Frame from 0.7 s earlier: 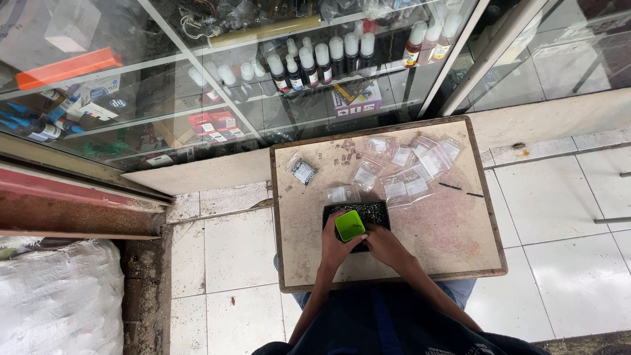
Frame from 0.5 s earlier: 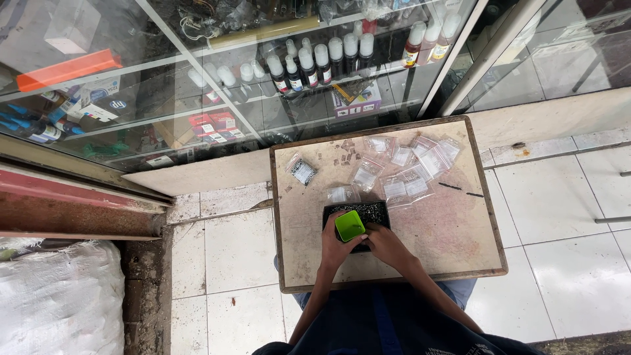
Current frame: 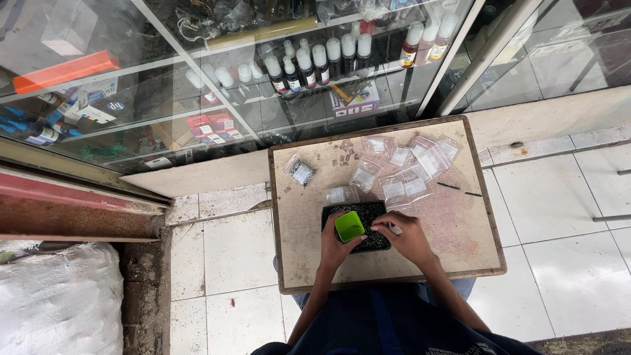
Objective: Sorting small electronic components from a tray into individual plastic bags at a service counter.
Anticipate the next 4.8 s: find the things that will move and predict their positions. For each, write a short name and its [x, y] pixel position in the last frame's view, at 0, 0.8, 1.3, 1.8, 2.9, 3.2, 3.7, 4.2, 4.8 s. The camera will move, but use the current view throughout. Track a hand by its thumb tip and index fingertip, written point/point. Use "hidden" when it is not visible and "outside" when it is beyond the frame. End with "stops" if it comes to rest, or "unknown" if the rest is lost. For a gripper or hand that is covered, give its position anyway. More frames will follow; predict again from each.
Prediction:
right hand: [373, 226]/[372, 224] [362, 240]/[360, 233] [360, 235]/[360, 238] [366, 232]/[363, 235] [359, 230]/[353, 229] [368, 220]/[360, 217] [357, 238]/[357, 237] [355, 239]/[361, 242] [353, 240]/[354, 240]

